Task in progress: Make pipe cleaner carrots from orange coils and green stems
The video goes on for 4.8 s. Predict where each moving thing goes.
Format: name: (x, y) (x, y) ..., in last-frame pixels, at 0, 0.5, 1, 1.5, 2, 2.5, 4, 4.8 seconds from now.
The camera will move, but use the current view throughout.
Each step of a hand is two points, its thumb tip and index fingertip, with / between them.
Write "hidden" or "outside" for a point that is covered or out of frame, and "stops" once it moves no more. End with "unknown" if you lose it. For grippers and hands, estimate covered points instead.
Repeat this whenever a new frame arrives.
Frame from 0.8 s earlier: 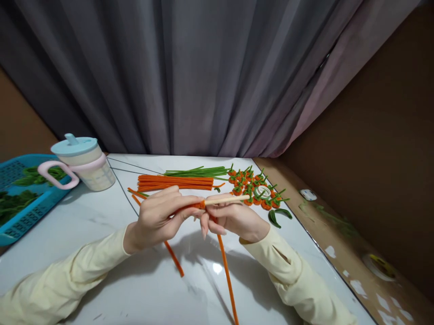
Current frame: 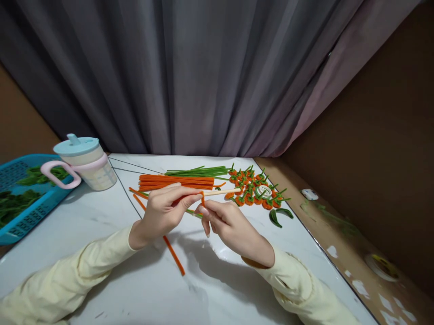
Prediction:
wooden stick: (206, 194) (203, 200) (203, 210) (213, 219) (192, 186) (198, 206) (195, 189) (206, 205)
orange pipe cleaner: (203, 200) (261, 225) (256, 202) (210, 217) (210, 221) (208, 198) (201, 196) (202, 203)
left hand: (198, 194)/(201, 196) (201, 200)/(203, 203) (205, 205)/(203, 215) (210, 210)/(210, 213) (192, 188)/(200, 184) (198, 201)/(199, 207) (193, 191)/(200, 193) (197, 194)/(201, 199)
right hand: (201, 208)/(207, 230) (220, 215)/(207, 214) (223, 210)/(211, 217) (212, 214)/(213, 228) (196, 200)/(190, 215) (232, 195)/(216, 193) (194, 201)/(196, 216) (204, 201)/(209, 213)

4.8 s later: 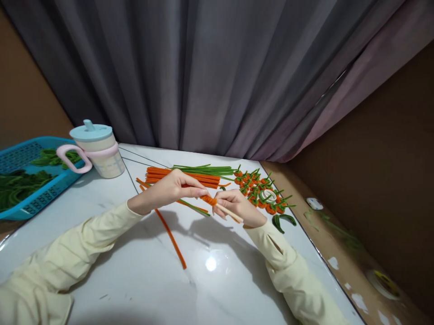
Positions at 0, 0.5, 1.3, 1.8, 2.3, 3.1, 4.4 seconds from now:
wooden stick: (214, 203) (199, 187) (207, 197) (201, 183) (211, 186) (206, 184) (219, 223)
orange pipe cleaner: (210, 200) (206, 190) (207, 197) (206, 184) (206, 185) (208, 185) (225, 220)
left hand: (207, 191)/(210, 196) (197, 185)/(200, 192) (202, 191)/(203, 196) (202, 182)/(203, 189) (204, 180)/(200, 187) (203, 183)/(203, 190) (211, 228)/(226, 223)
right hand: (213, 199)/(216, 211) (226, 203)/(218, 205) (227, 200)/(221, 205) (205, 198)/(203, 208) (211, 191)/(206, 204) (214, 188)/(203, 198) (226, 218)/(221, 231)

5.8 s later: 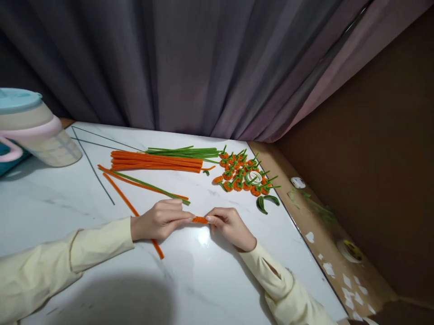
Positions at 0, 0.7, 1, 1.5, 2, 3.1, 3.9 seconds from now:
left hand: (187, 219)/(196, 219) (190, 216)/(197, 207) (191, 213)/(187, 212) (189, 215)/(185, 217) (188, 210)/(180, 219) (199, 222)/(190, 221) (194, 220)/(193, 220)
right hand: (205, 215)/(206, 226) (208, 214)/(206, 223) (211, 215)/(203, 216) (202, 217)/(202, 224) (205, 219)/(197, 215) (202, 215)/(202, 216) (204, 220)/(200, 221)

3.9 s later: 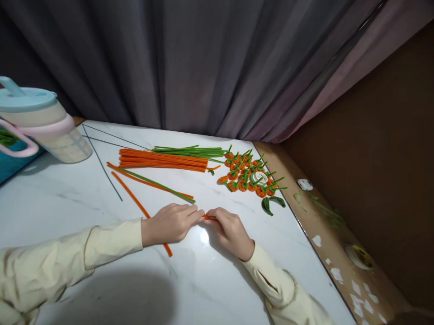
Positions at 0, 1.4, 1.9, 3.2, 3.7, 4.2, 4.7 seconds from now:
wooden stick: (204, 218) (203, 216) (203, 222) (200, 203) (189, 147) (183, 153) (182, 146)
orange pipe cleaner: (207, 218) (205, 217) (205, 222) (199, 201) (189, 147) (183, 155) (182, 147)
left hand: (199, 219)/(198, 219) (201, 217)/(196, 220) (199, 223)/(197, 223) (187, 171)/(205, 178) (192, 116)/(201, 133) (189, 129)/(195, 140) (187, 124)/(194, 137)
right hand: (209, 219)/(205, 220) (209, 220)/(205, 221) (208, 223)/(207, 232) (211, 216)/(207, 223) (193, 162)/(194, 168) (183, 157)/(180, 167) (183, 152)/(182, 154)

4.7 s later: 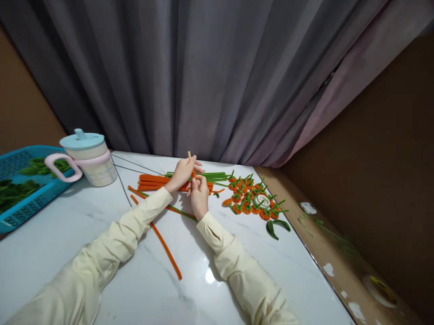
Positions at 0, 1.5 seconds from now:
left hand: (198, 155)/(202, 165) (196, 150)/(192, 164)

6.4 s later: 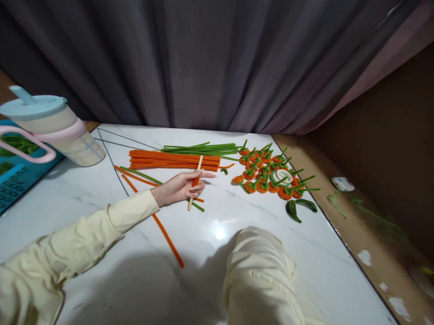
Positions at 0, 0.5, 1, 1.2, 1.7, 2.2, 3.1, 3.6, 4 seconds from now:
wooden stick: (195, 182) (194, 183) (191, 190) (190, 193) (193, 189) (188, 172) (196, 177) (197, 180) (198, 181)
orange pipe cleaner: (196, 181) (194, 181) hidden hidden hidden (188, 175) (197, 178) (197, 181) (198, 183)
left hand: (203, 172)/(214, 177) (202, 171)/(202, 180) unknown

